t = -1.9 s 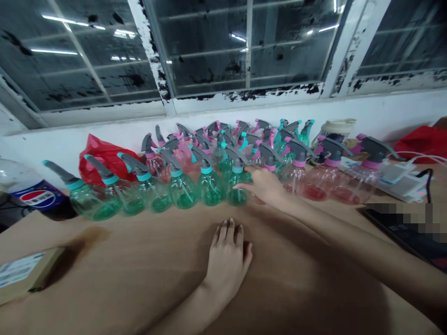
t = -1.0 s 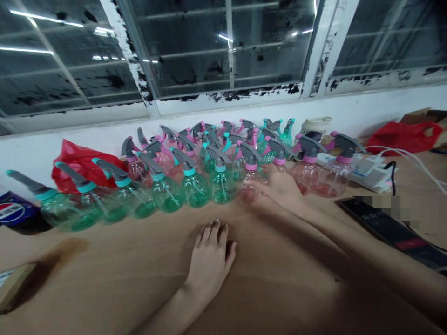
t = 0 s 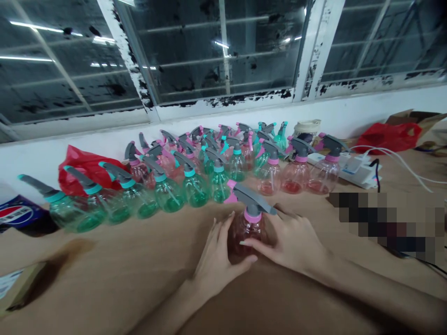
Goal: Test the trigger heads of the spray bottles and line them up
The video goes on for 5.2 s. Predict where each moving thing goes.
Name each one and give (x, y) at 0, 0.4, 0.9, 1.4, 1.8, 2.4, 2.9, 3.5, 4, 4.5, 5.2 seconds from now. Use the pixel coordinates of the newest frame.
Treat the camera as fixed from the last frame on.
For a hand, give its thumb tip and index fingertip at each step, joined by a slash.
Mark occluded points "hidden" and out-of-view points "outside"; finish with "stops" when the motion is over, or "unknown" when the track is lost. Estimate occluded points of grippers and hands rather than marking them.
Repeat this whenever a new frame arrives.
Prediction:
pink spray bottle with grey trigger head: (251, 226) (251, 237) (251, 237) (252, 231) (261, 221) stops
left hand: (250, 256)/(234, 216) (256, 268)/(242, 222) (263, 272)/(243, 219) (262, 269)/(246, 218) (255, 272)/(245, 220) (253, 268)/(244, 226) stops
right hand: (247, 239)/(260, 218) (247, 247)/(243, 213) (233, 221)/(231, 213) (241, 214)/(230, 204) (246, 205)/(243, 205) (244, 204)/(242, 202) (246, 205)/(251, 210) (244, 202)/(253, 208) (245, 203)/(241, 199) stops

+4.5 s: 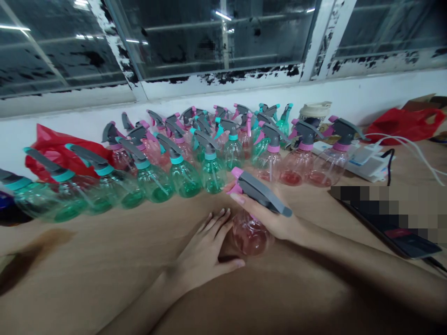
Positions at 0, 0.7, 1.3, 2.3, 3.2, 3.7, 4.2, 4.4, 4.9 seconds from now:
pink spray bottle with grey trigger head: (252, 219) (253, 218) (253, 219) (252, 216) (255, 217) (255, 217) (256, 222) (254, 217) (245, 175)
right hand: (235, 197)/(231, 197) (235, 200)/(229, 195) (236, 199)/(233, 197) (237, 196)/(243, 202) (235, 196)/(242, 200) (231, 212)/(233, 190) (256, 246)/(260, 203) (254, 241)/(262, 210) (242, 187)/(257, 170)

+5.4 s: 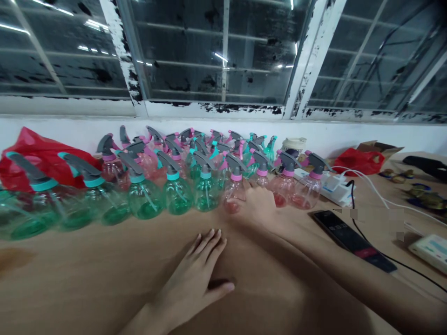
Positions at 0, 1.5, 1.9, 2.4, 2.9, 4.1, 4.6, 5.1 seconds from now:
pink spray bottle with grey trigger head: (261, 175) (276, 202) (252, 257) (249, 265) (245, 253) (254, 228) stops
left hand: (232, 286)/(229, 241) (228, 272)/(228, 235) (243, 295)/(231, 235) (252, 310)/(237, 247) (247, 302)/(233, 241) (225, 264)/(218, 232) stops
right hand: (231, 197)/(243, 182) (262, 209)/(277, 199) (239, 279)/(256, 240) (232, 248)/(233, 233) (233, 234)/(228, 229) (237, 213)/(246, 219) (238, 217)/(235, 211) (238, 216)/(239, 219)

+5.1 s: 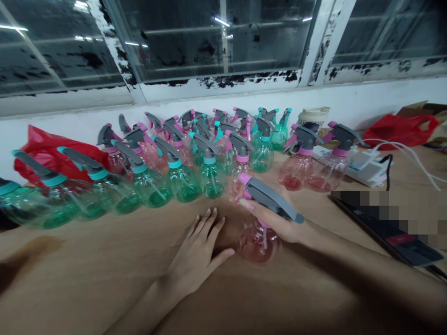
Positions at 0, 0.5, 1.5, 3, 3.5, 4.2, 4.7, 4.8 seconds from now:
right hand: (243, 205)/(244, 208) (241, 211)/(246, 211) (239, 211)/(243, 211) (238, 212)/(241, 213) (239, 213)/(243, 211) (238, 211)/(236, 203) (238, 211)/(249, 217) (238, 213)/(243, 213)

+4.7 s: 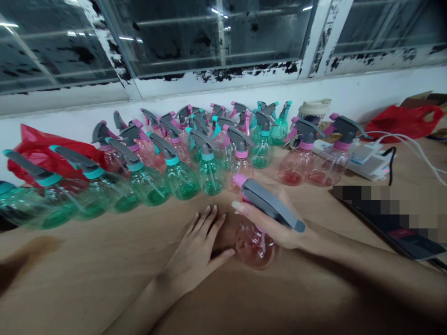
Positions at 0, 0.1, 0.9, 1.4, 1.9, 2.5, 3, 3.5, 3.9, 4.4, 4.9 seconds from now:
pink spray bottle with grey trigger head: (258, 229) (258, 229) (262, 235) (281, 172) (270, 159) (273, 153) stops
pink spray bottle with grey trigger head: (298, 156) (298, 156) (298, 156) (298, 156) (298, 156) (298, 156) (297, 153) (308, 171) (315, 225) (317, 226) (298, 216)
left hand: (231, 251)/(225, 218) (231, 251)/(225, 217) (230, 250)/(223, 217) (228, 247)/(223, 214) (225, 246)/(223, 214) (226, 246)/(223, 214) (225, 241)/(223, 209) (227, 241)/(225, 208) (225, 242)/(222, 211) stops
right hand: (236, 208)/(247, 214) (235, 210)/(241, 210) (253, 246)/(251, 213) (273, 173)/(282, 166) (263, 157)/(273, 151) (282, 163)/(287, 155) (299, 154)/(312, 142) (302, 175)/(319, 166) (305, 256)/(320, 206) (300, 211)/(281, 182) (284, 188)/(273, 186)

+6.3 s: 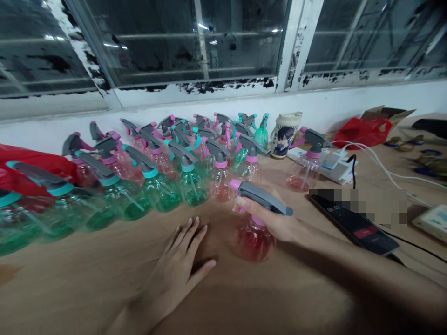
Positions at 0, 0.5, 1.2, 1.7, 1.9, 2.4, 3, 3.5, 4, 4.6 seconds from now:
right hand: (238, 202)/(241, 211) (238, 206)/(233, 201) (238, 209)/(240, 208) (238, 208)/(243, 209) (238, 207)/(234, 203) (239, 208)/(241, 210) (240, 206)/(243, 210) (239, 204)/(245, 209) (238, 205)/(251, 212) (239, 205)/(236, 205)

